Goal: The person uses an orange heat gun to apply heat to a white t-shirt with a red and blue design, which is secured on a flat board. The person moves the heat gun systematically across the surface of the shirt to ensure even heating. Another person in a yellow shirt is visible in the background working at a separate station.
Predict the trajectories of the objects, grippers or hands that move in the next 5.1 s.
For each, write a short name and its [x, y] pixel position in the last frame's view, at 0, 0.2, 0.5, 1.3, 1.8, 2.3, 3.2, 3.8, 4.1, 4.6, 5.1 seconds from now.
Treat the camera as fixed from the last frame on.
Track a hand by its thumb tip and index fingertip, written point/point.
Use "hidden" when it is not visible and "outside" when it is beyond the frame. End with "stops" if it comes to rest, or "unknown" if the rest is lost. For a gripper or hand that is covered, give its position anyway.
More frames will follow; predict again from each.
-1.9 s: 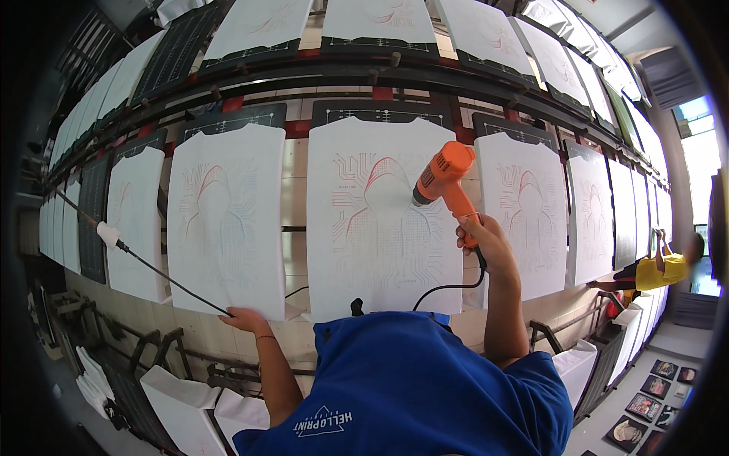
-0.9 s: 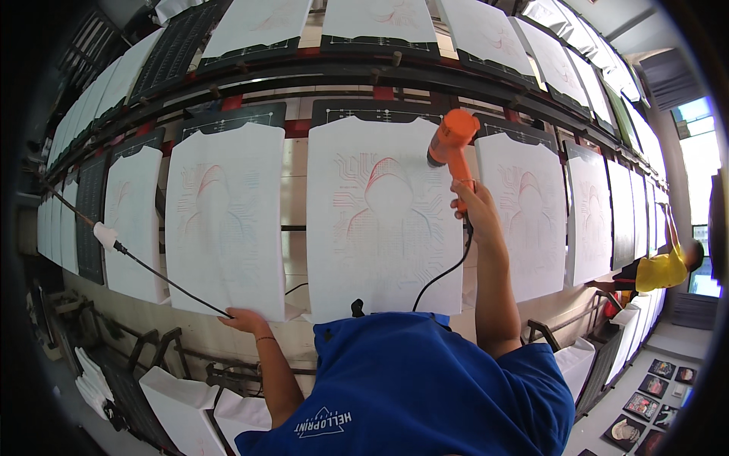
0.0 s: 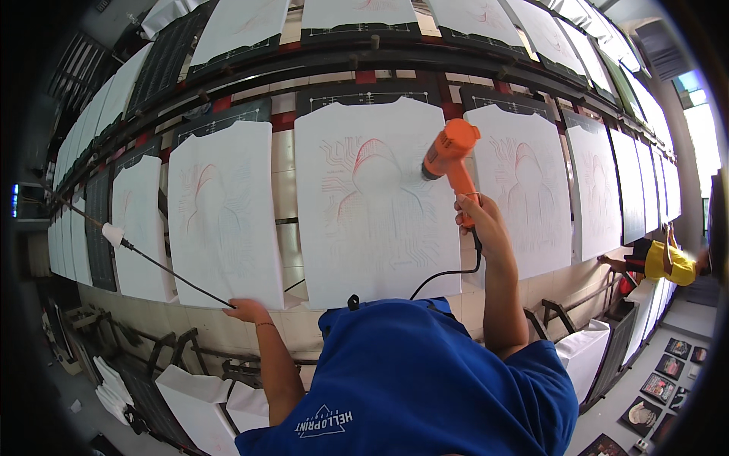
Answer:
orange heat gun: [452, 156] [450, 166] [459, 178] [398, 183] [467, 189] [394, 200] [419, 206] [387, 218] [455, 216] [379, 226] [477, 230]
left hand: [229, 301]/[226, 307] [229, 299]/[227, 306] [232, 299]/[230, 305] [214, 299]/[219, 304] stops
right hand: [462, 195]/[458, 202] [460, 205]/[458, 212] [462, 218]/[459, 225] [413, 228]/[413, 233] [467, 227]/[463, 231] [410, 243]/[407, 246] [432, 252]/[426, 251] [405, 265]/[403, 270] [461, 260]/[456, 257] [396, 273]/[395, 274] [479, 271]/[473, 269]

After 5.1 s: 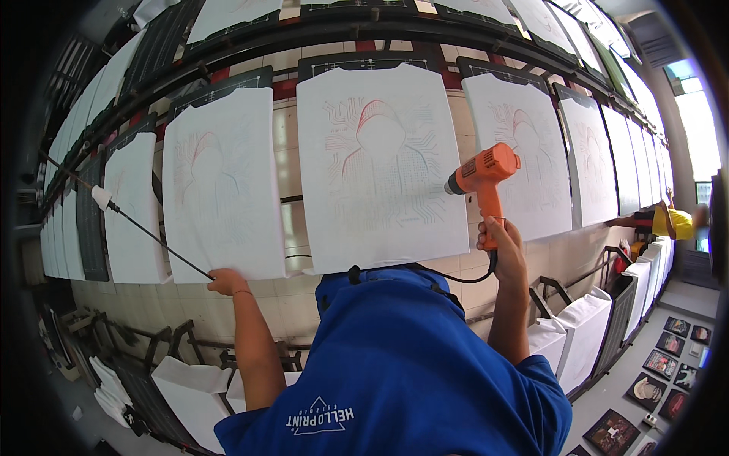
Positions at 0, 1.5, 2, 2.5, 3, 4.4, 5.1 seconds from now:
orange heat gun: [484, 177] [465, 192] [474, 192] [474, 211] [455, 204] [431, 206] [403, 211]
left hand: [209, 273]/[216, 279] [210, 272]/[215, 279] [210, 272]/[215, 278] [209, 272]/[215, 280] [210, 272]/[216, 278] [225, 272]/[234, 274] [225, 271]/[234, 276]
right hand: [490, 217]/[483, 219] [467, 234]/[461, 231] [473, 235]/[467, 237] [482, 254]/[476, 259] [462, 251]/[458, 255] [456, 250]/[455, 253] [438, 254]/[436, 255]

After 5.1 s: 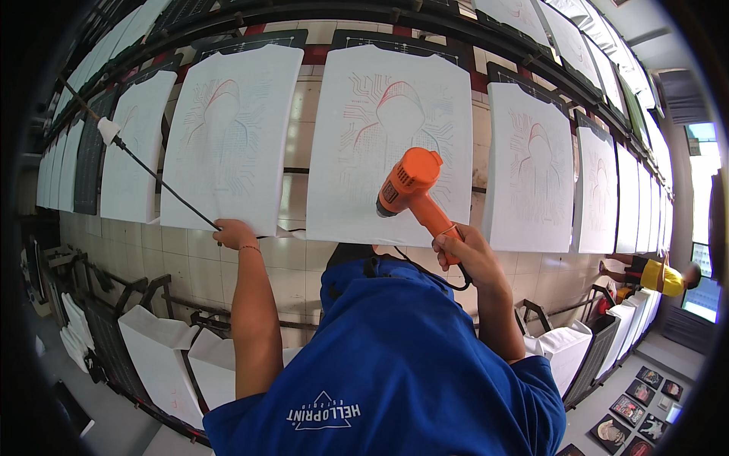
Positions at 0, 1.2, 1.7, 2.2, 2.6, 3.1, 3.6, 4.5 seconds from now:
orange heat gun: [412, 187] [356, 181] [350, 164] [453, 148] [474, 176] [577, 228] [606, 166] [583, 122]
black power cord with white plug: [163, 184] [168, 181] [168, 183] [166, 182] [163, 186] [382, 199] [388, 196] [312, 191]
left hand: [215, 222]/[223, 230] [217, 222]/[220, 231] [214, 222]/[221, 227] [215, 220]/[221, 228] [217, 217]/[220, 225] [423, 220]/[421, 227] [449, 247]/[444, 258] [375, 246]/[360, 253]
right hand: [439, 236]/[437, 239] [389, 230]/[386, 231] [376, 216]/[377, 221] [460, 191]/[444, 202] [483, 226]/[470, 225] [572, 261]/[566, 252] [607, 201]/[599, 178] [586, 145]/[580, 135]

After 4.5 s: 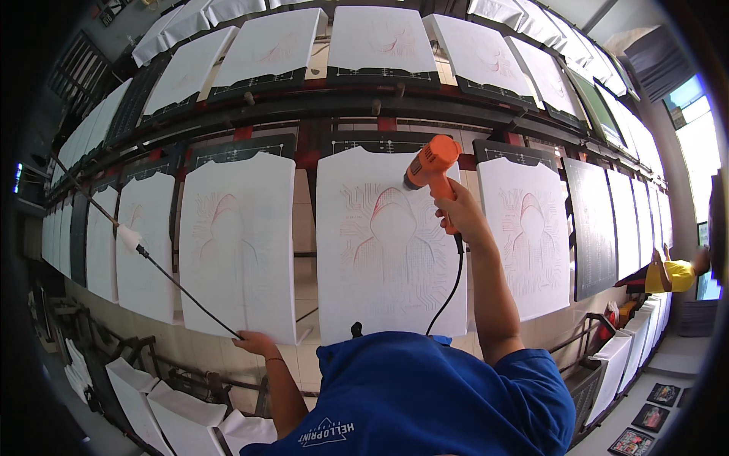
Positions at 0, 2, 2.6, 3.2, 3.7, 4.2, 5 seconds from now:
orange heat gun: [434, 169] [461, 195] [448, 207] [423, 171] [472, 206] [465, 214] [454, 227]
right hand: [439, 203]/[436, 188] [467, 229]/[464, 217] [458, 243]/[455, 231] [428, 207]/[425, 197] [472, 238]/[469, 226] [465, 247]/[463, 235] [458, 261]/[455, 247]

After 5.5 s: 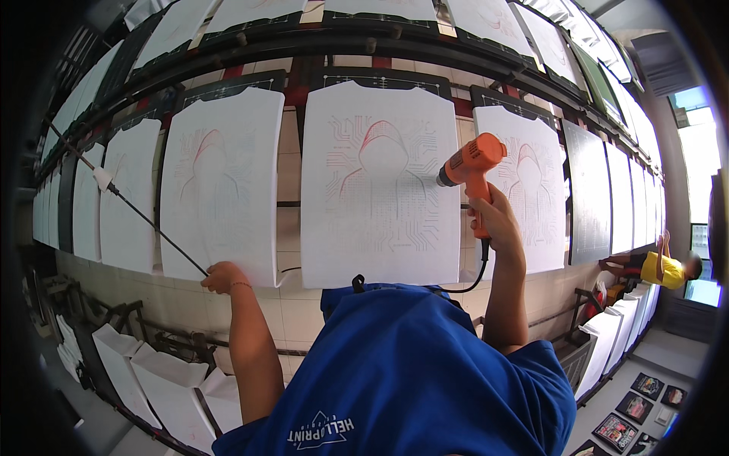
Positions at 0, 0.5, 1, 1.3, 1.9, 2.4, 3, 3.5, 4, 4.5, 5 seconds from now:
orange heat gun: [473, 166] [404, 167] [439, 174] [395, 179] [438, 183] [458, 192] [400, 197] [477, 209] [413, 207] [439, 212] [468, 222]
right hand: [471, 199]/[466, 187] [416, 208]/[411, 196] [442, 211]/[439, 196] [408, 220]/[403, 205] [446, 221]/[440, 208] [462, 228]/[456, 216] [405, 237]/[401, 224] [469, 240]/[467, 226] [415, 246]/[411, 231] [437, 251]/[433, 235] [463, 258]/[460, 242]

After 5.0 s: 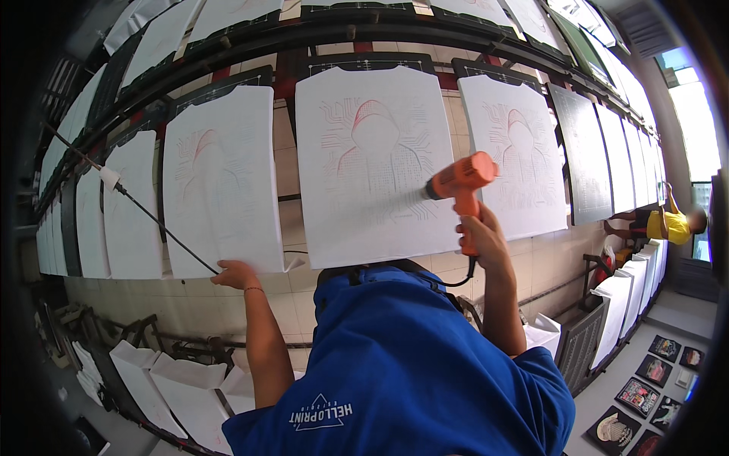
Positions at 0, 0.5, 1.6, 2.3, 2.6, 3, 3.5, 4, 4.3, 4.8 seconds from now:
orange heat gun: [464, 182] [397, 188] [470, 196] [461, 208] [453, 198] [432, 186] [427, 205] [418, 203] [402, 207] [386, 202]
right hand: [462, 218]/[459, 204] [408, 229]/[404, 213] [472, 233]/[467, 218] [463, 252]/[459, 233] [455, 242]/[451, 222] [441, 227]/[437, 210] [437, 248]/[434, 226] [430, 249]/[425, 227] [420, 251]/[413, 229] [401, 250]/[396, 224]

